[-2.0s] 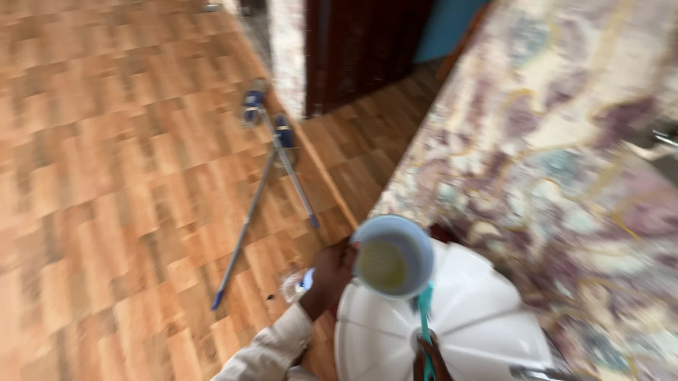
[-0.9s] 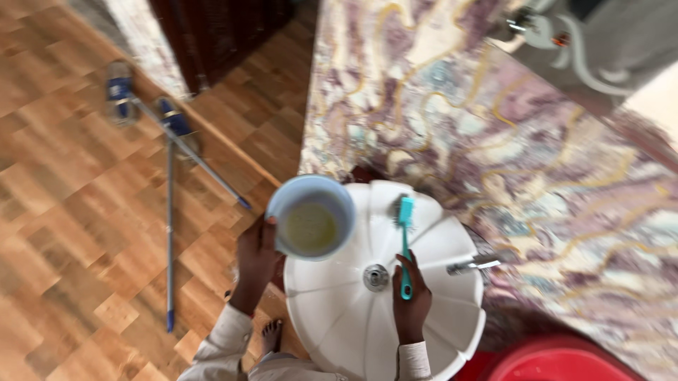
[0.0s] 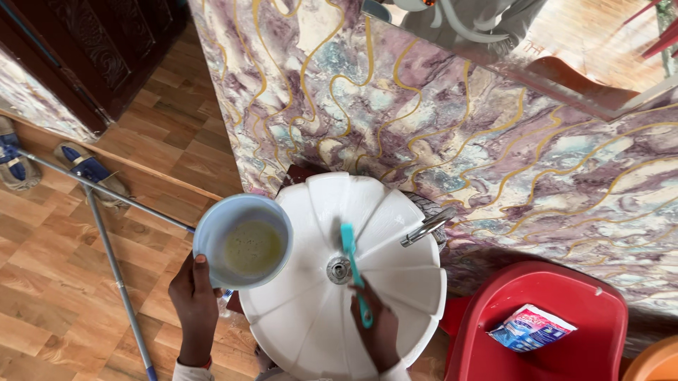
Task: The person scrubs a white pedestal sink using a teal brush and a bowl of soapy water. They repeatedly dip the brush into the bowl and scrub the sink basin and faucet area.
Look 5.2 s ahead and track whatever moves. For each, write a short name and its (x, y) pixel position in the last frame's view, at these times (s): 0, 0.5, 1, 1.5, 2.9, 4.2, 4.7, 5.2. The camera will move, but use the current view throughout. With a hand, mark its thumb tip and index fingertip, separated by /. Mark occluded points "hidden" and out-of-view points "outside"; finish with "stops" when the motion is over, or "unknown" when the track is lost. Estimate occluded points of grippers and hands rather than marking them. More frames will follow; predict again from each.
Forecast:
teal scrub brush: (355, 271) (368, 232) (357, 236) (354, 270) (398, 265) (376, 293) (338, 335) (326, 332)
left hand: (198, 255)/(213, 258) (195, 255)/(210, 258) (195, 254)/(208, 252) (193, 252)/(207, 255) (193, 251)/(207, 247) (199, 249)/(214, 247) (197, 246)/(212, 242) (195, 245)/(209, 240)
right hand: (352, 301)/(352, 288) (364, 259)/(363, 247) (353, 268)/(355, 253) (352, 298)/(351, 285) (396, 300)/(394, 286) (367, 320)/(368, 305) (356, 349)/(348, 339) (333, 358)/(330, 344)

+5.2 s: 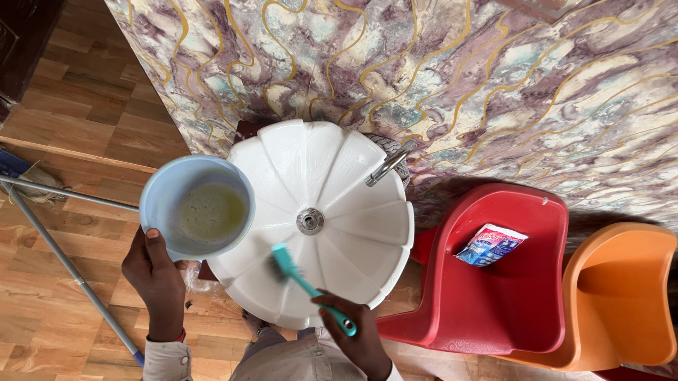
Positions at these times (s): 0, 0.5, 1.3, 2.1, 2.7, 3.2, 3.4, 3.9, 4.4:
teal scrub brush: (311, 289) (344, 297) (322, 244) (284, 236) (285, 215) (312, 246) (293, 207) (314, 241) (296, 226)
right hand: (322, 312)/(316, 299) (350, 316)/(345, 305) (321, 265)/(319, 251) (290, 266)/(286, 250) (288, 244)/(286, 228) (314, 275)/(310, 261) (299, 235)/(295, 222) (319, 272)/(314, 258) (303, 252)/(298, 240)

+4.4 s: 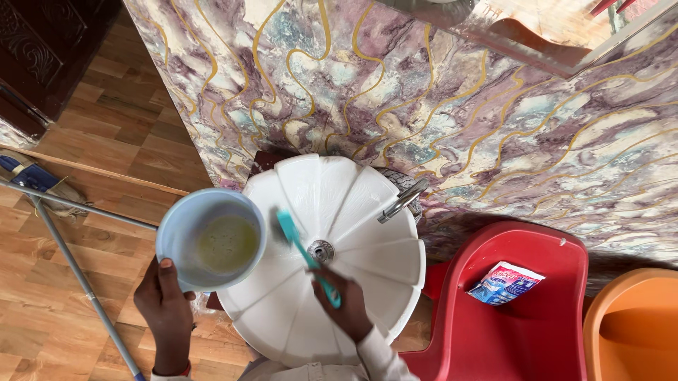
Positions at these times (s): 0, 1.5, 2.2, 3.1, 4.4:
teal scrub brush: (307, 256) (324, 266) (328, 260) (302, 231) (343, 216)
right hand: (313, 283)/(308, 270) (327, 295)/(326, 279) (332, 288)/(329, 273) (305, 264)/(304, 248) (338, 244)/(341, 228)

